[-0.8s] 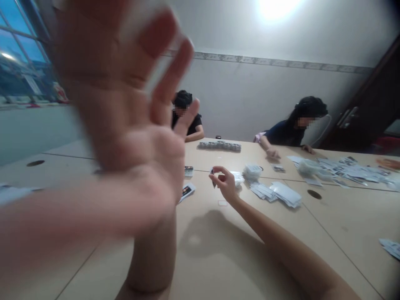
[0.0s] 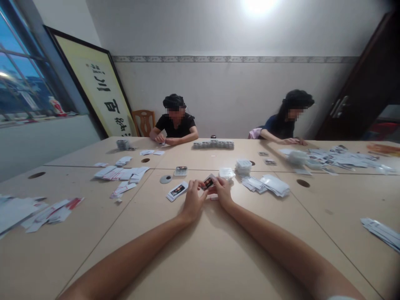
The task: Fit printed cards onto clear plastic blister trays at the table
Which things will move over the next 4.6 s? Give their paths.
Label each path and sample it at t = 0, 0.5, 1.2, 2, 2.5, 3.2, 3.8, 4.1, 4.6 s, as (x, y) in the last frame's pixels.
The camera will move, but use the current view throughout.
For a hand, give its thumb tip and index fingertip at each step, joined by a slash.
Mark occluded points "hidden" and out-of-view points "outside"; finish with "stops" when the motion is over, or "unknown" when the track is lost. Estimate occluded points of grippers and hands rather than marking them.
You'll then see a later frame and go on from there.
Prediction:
small printed card: (209, 182) (207, 189) (209, 187) (202, 190) (207, 199) (215, 194) (219, 193) stops
left hand: (205, 191)/(205, 188) (205, 190)/(207, 189) (208, 192)/(207, 189) (201, 187)/(201, 181) (205, 193)/(207, 187) (207, 197)/(212, 199) (209, 196)/(214, 202) (211, 199)/(214, 205) (211, 200)/(215, 207)
right hand: (211, 177)/(211, 182) (209, 190)/(209, 188) (210, 189)/(209, 189) (215, 184)/(211, 188) (213, 188)/(212, 189) (218, 185)/(218, 188) (221, 181)/(220, 185) (223, 184)/(221, 185) (224, 185)/(223, 185)

